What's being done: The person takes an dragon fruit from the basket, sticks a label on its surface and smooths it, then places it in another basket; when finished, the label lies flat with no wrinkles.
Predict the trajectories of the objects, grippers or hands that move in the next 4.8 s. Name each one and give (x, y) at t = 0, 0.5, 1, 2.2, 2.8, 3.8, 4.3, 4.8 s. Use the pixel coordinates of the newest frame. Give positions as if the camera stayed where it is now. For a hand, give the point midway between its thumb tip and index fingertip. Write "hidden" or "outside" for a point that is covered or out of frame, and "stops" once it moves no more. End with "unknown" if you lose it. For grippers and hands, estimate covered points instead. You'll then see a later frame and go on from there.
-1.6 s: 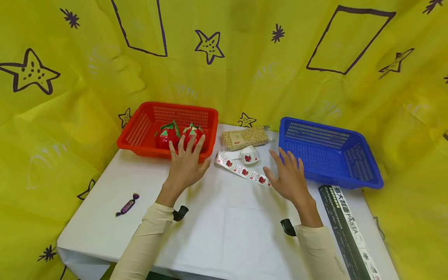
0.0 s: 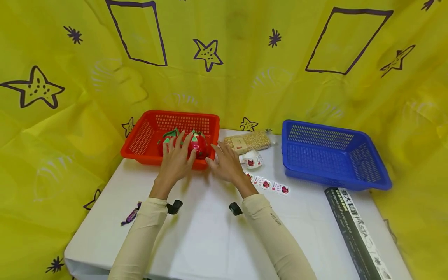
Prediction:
red toy dragon fruit with green leaves: (198, 145) (198, 145) (202, 143) (201, 144) (199, 135) (212, 171) (223, 187) (229, 190)
left hand: (196, 141) (204, 138) (207, 141) (207, 142) (206, 136) (221, 174) (232, 191) (236, 195)

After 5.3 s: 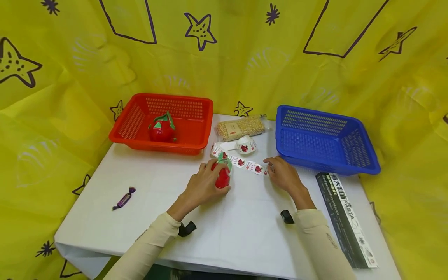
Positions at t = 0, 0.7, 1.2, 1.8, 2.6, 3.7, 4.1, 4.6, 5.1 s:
white sticker label with red fruit print: hidden hidden hidden (266, 174) (268, 171) (231, 178) stops
right hand: (270, 165) (271, 171) (272, 171) (271, 173) (274, 175) (240, 173) (238, 171) (238, 169) (238, 179)

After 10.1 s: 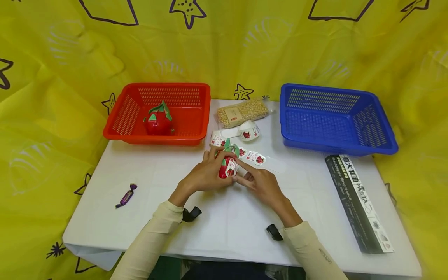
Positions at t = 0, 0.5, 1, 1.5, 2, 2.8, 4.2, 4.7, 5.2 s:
red toy dragon fruit with green leaves: (227, 165) (228, 164) (227, 163) (228, 163) (223, 165) (221, 164) (257, 126) (294, 100) (299, 115)
white sticker label with red fruit print: (231, 168) (231, 168) (231, 166) (231, 166) (233, 165) (231, 163) (267, 130) (282, 127) (294, 124)
left hand: (238, 168) (238, 166) (237, 165) (238, 164) (220, 158) (208, 172) stops
right hand: (239, 170) (242, 174) (241, 175) (239, 169) (235, 161) (224, 155) (259, 117) (297, 90) (302, 109)

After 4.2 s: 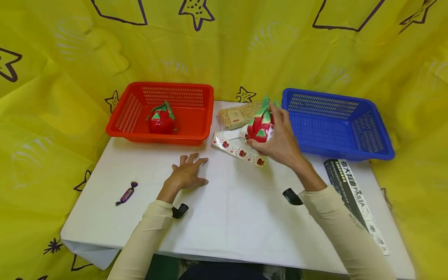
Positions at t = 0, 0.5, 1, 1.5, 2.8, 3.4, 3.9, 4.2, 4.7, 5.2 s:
red toy dragon fruit with green leaves: (261, 128) (297, 104) (300, 119) (299, 125) (298, 123) (301, 123) (302, 123) (302, 125) (307, 125) (307, 125)
white sticker label with red fruit print: (270, 132) (284, 129) (295, 127) (305, 125) (301, 122) (304, 122) stops
right hand: (262, 120) (299, 95) (303, 113) (301, 120) (298, 119) (302, 118) (306, 118) (307, 116) (274, 111) (221, 116)

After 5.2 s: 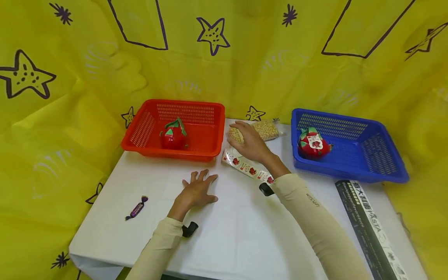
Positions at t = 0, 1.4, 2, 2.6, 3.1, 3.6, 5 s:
red toy dragon fruit with green leaves: (173, 137) (177, 135) (173, 134) (172, 133) (177, 126) (191, 159) (217, 189)
left hand: (220, 188) (190, 133) (188, 134) (185, 131) (188, 120) (204, 154) (227, 181)
right hand: (233, 132) (217, 139) (218, 140) (217, 140) (217, 140) (222, 141) (255, 153)

